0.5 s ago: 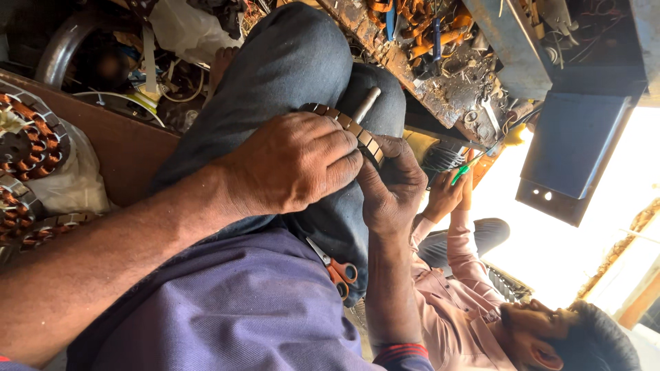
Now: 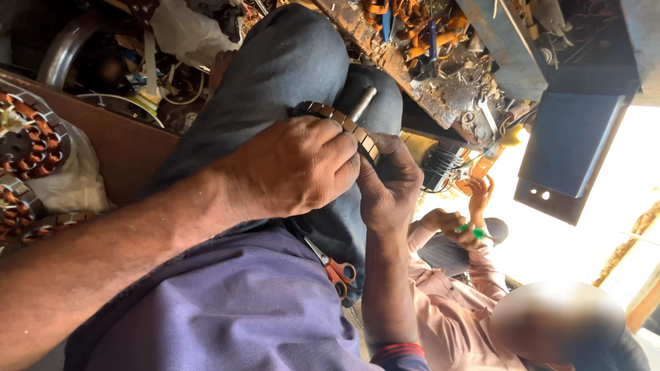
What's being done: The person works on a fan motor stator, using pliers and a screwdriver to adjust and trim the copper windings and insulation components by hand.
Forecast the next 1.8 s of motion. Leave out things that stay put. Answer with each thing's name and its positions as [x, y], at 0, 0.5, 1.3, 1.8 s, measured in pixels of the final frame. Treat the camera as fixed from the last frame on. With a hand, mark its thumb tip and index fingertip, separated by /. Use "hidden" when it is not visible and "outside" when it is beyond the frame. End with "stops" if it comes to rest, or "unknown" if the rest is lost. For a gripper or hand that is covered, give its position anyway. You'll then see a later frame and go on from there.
fan motor stator with metal shaft: [342, 125] [337, 121] [349, 137] [360, 135]
left hand: [342, 173]/[338, 161] [348, 169]/[331, 164] [351, 155]/[353, 125] [353, 151]/[350, 128]
right hand: [356, 156]/[362, 138] [353, 157]/[362, 134] [358, 159]/[367, 141] [366, 159]/[378, 137]

